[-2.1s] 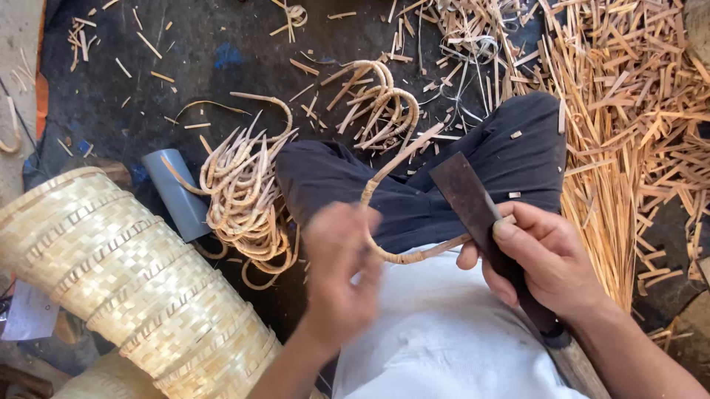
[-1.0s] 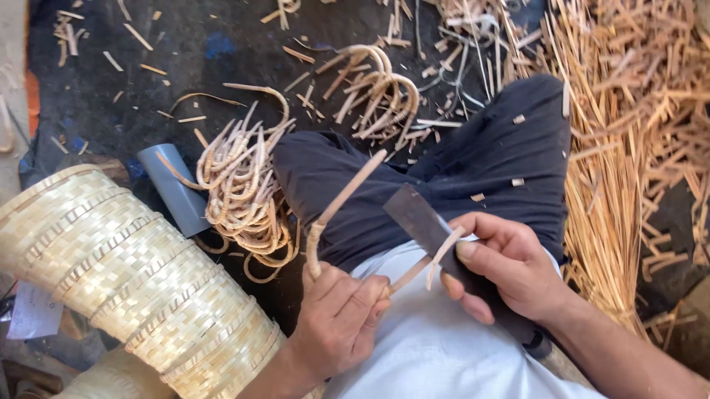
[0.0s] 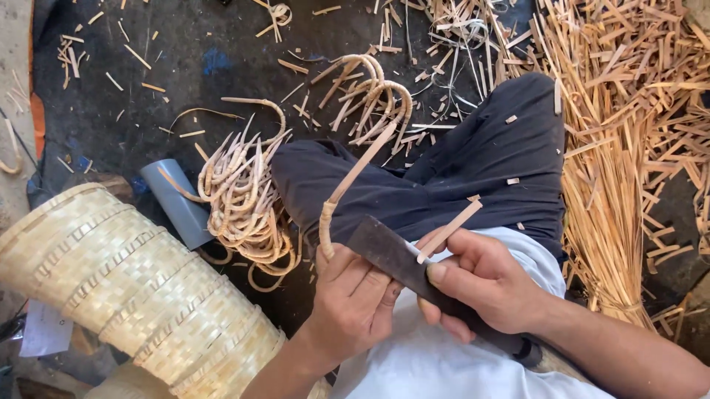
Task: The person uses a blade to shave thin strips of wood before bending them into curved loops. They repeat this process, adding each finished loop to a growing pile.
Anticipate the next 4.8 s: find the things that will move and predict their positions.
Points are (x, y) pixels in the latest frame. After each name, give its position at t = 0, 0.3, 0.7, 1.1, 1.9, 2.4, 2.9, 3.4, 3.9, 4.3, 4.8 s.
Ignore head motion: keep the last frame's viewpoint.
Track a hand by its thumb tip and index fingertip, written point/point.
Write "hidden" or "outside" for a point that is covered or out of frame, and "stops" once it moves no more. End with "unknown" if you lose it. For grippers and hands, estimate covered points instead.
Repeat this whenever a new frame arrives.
dark-bladed knife with wooden handle: (449, 297) (452, 299) (538, 246) (457, 303) (499, 262) (459, 291) (473, 272) (553, 228) (549, 251) (522, 231) (476, 271)
U-shaped rattan loop: (333, 260) (327, 273) (284, 303) (333, 266) (289, 286) (306, 283) (293, 291) (241, 227) hidden hidden hidden
U-shaped rattan loop: hidden hidden hidden hidden hidden hidden hidden hidden (393, 110) (420, 219) (430, 304)
left hand: (396, 280)/(395, 264) (394, 289)/(389, 270) (354, 316)/(352, 307) (397, 286)/(396, 274) (352, 299)/(350, 287) (367, 300)/(364, 282) (355, 308)/(353, 290) (272, 215)/(249, 201) (392, 99)/(395, 87) (396, 202)/(403, 194) (407, 255)/(426, 243)
right hand: (434, 269)/(415, 261) (439, 266)/(420, 258) (520, 197)/(510, 203) (439, 272)/(421, 262) (484, 226)/(466, 225) (440, 256)/(423, 257) (459, 232)/(442, 239) (542, 182)/(519, 176) (552, 216)/(531, 208) (514, 190)/(480, 174) (465, 230)/(444, 216)

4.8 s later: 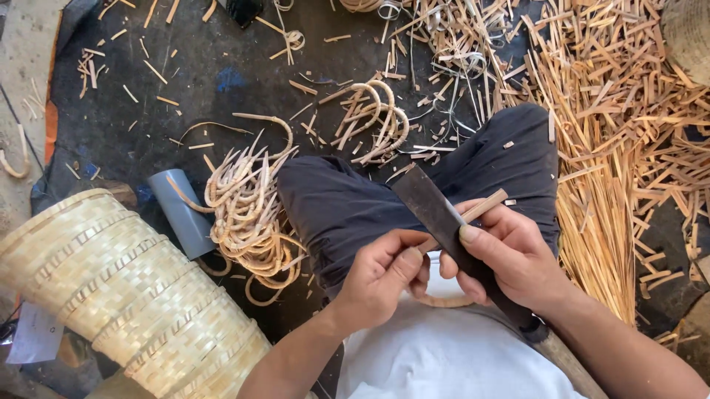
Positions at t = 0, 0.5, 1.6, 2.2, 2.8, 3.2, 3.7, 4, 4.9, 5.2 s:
dark-bladed knife with wooden handle: (479, 269) (464, 300) (461, 293) (514, 273) (467, 280) (556, 237) (453, 275) (479, 281) (508, 279) (511, 277)
U-shaped rattan loop: (435, 300) (417, 324) (414, 327) (391, 335) (387, 331) (353, 323) (349, 264) (371, 238) (420, 219) (385, 241)
left hand: (414, 253)/(432, 244) (394, 260)/(412, 261) (389, 263)/(404, 270) (357, 277)/(378, 272) (354, 265)/(380, 268) (317, 267)/(339, 261) (328, 214)/(346, 200) (392, 259)/(398, 226) (476, 247)/(480, 233) (446, 272)/(446, 248)
right hand: (470, 230)/(449, 219) (451, 259)/(432, 240) (447, 260)/(427, 246) (507, 231)/(487, 210) (448, 239)/(420, 228) (553, 196)/(529, 181) (445, 233)/(431, 243) (479, 239)/(459, 240) (498, 243)/(477, 235) (500, 241)/(481, 235)

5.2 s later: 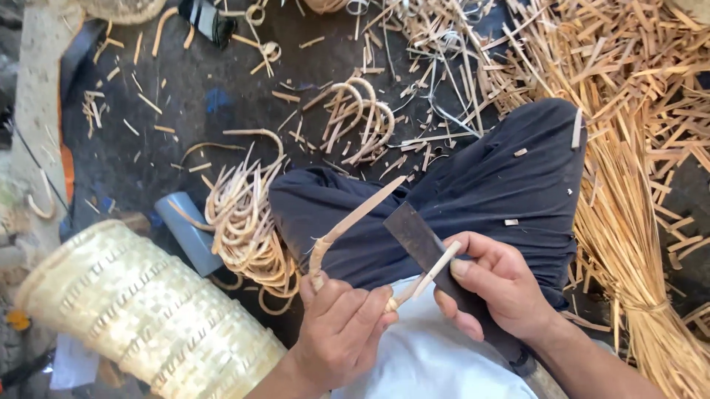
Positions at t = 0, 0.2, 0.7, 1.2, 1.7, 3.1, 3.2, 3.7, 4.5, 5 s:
dark-bladed knife with wooden handle: (472, 301) (478, 286) (431, 317) (483, 289) (421, 316) (497, 226) (497, 223) (500, 198) (505, 201) (506, 205)
U-shaped rattan loop: (324, 288) (289, 305) (289, 289) (265, 295) (292, 283) hidden hidden hidden hidden hidden
U-shaped rattan loop: hidden hidden hidden hidden hidden hidden hidden (342, 97) (403, 120) (372, 111)
left hand: (392, 311)/(387, 287) (354, 327)/(345, 312) (352, 310)/(345, 292) (329, 316)/(322, 298) (351, 303)/(348, 284) (324, 163)/(304, 147) (323, 164)/(300, 146) (373, 129)/(332, 103) (378, 155)/(378, 144) (382, 169)/(381, 159)
right hand: (457, 263)/(439, 258) (477, 230)/(473, 243) (409, 278)/(397, 274) (461, 238)/(445, 241) (402, 279)/(388, 280) (491, 176)/(485, 179) (493, 176)/(486, 180) (504, 162)/(493, 168) stops

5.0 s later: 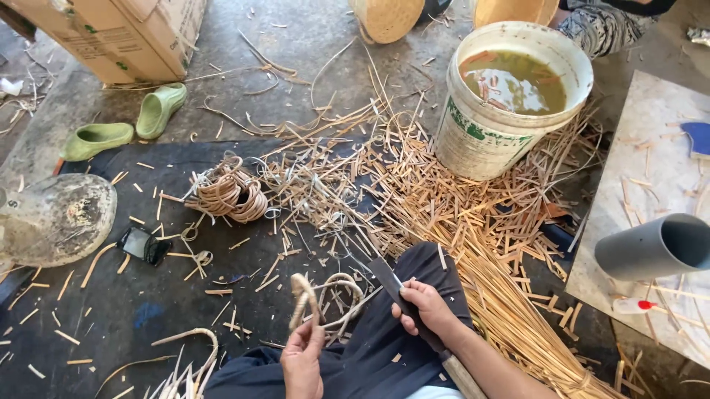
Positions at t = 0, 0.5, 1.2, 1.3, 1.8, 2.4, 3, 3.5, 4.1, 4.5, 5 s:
dark-bladed knife with wooden handle: (418, 321) (421, 321) (419, 330) (408, 328) (401, 344) (397, 344) (393, 335) (395, 349) (432, 328) (400, 363) (369, 396)
U-shaped rattan loop: (300, 283) (307, 271) (301, 262) (310, 261) (317, 310) (279, 334) (284, 371) (321, 381) outside outside outside
left hand: (318, 329)/(316, 321) (310, 336)/(313, 327) (297, 327)/(305, 319) (311, 331)/(314, 321) (346, 356)/(349, 353) (314, 339)/(298, 326) (261, 341)/(276, 331) (301, 361)/(285, 350) (315, 368)/(327, 362) (311, 370)/(333, 361) (323, 378)/(334, 368)
right hand: (403, 288)/(400, 294) (403, 287)/(402, 297) (399, 287)/(373, 296) (391, 293)/(370, 296) (379, 306)/(372, 322) (375, 312)/(371, 323) (370, 300)/(363, 311) (371, 312)/(369, 327) (409, 301)/(395, 297) (376, 332)/(360, 321) (350, 371)/(338, 356)

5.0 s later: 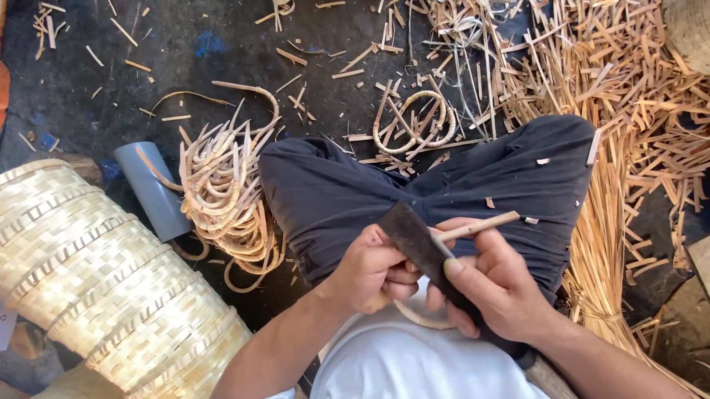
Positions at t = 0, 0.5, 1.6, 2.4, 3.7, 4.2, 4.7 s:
dark-bladed knife with wooden handle: (464, 297) (611, 250) (473, 289) (466, 310) (456, 314) (490, 299) (456, 314)
U-shaped rattan loop: (416, 318) (384, 334) (404, 347) (413, 345) (398, 362) (378, 355) (395, 363)
left hand: (413, 248)/(433, 247) (352, 261)/(378, 258) (384, 286)/(412, 280) (392, 277)/(414, 276) (380, 297)/(412, 288) (349, 293)/(371, 286) (371, 295)/(398, 289)
right hand: (455, 263)/(440, 235) (603, 205)/(583, 194) (480, 261)/(460, 257) (455, 272)/(435, 258) (450, 280)/(433, 271) (489, 267)/(471, 247) (447, 280)/(437, 267)

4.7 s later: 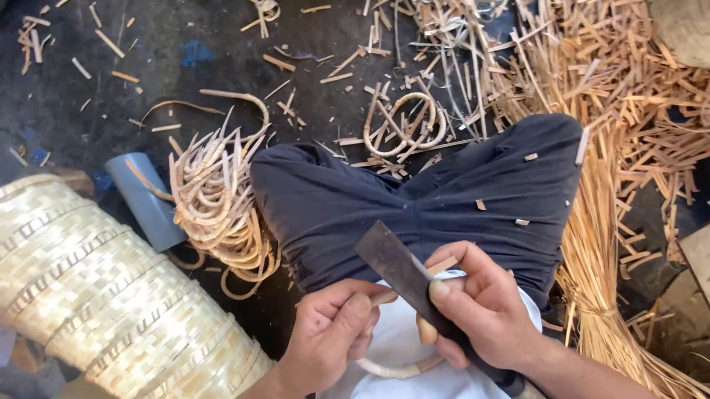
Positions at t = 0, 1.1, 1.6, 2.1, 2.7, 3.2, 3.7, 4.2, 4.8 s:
dark-bladed knife with wooden handle: (449, 321) (523, 281) (505, 276) (468, 307) (466, 309) (463, 324) (462, 319) (570, 274) (470, 300)
U-shaped rattan loop: (388, 371) (357, 357) (376, 256) (364, 246) (336, 273) (333, 272) (332, 271) (279, 297) (312, 283)
left hand: (363, 303)/(391, 295) (327, 301)/(353, 289) (348, 232)/(335, 190) (419, 273)/(415, 266) (400, 301)/(397, 282) (393, 290)/(387, 290) (398, 294)/(396, 283) (348, 314)/(344, 299) (377, 308)/(370, 290)
right hand: (440, 287)/(430, 273) (531, 241)/(505, 222) (504, 231)/(480, 238) (461, 271)/(441, 247) (455, 274)/(434, 266) (447, 286)/(430, 272) (447, 282)/(431, 272) (545, 227)/(530, 217) (458, 261)/(443, 260)

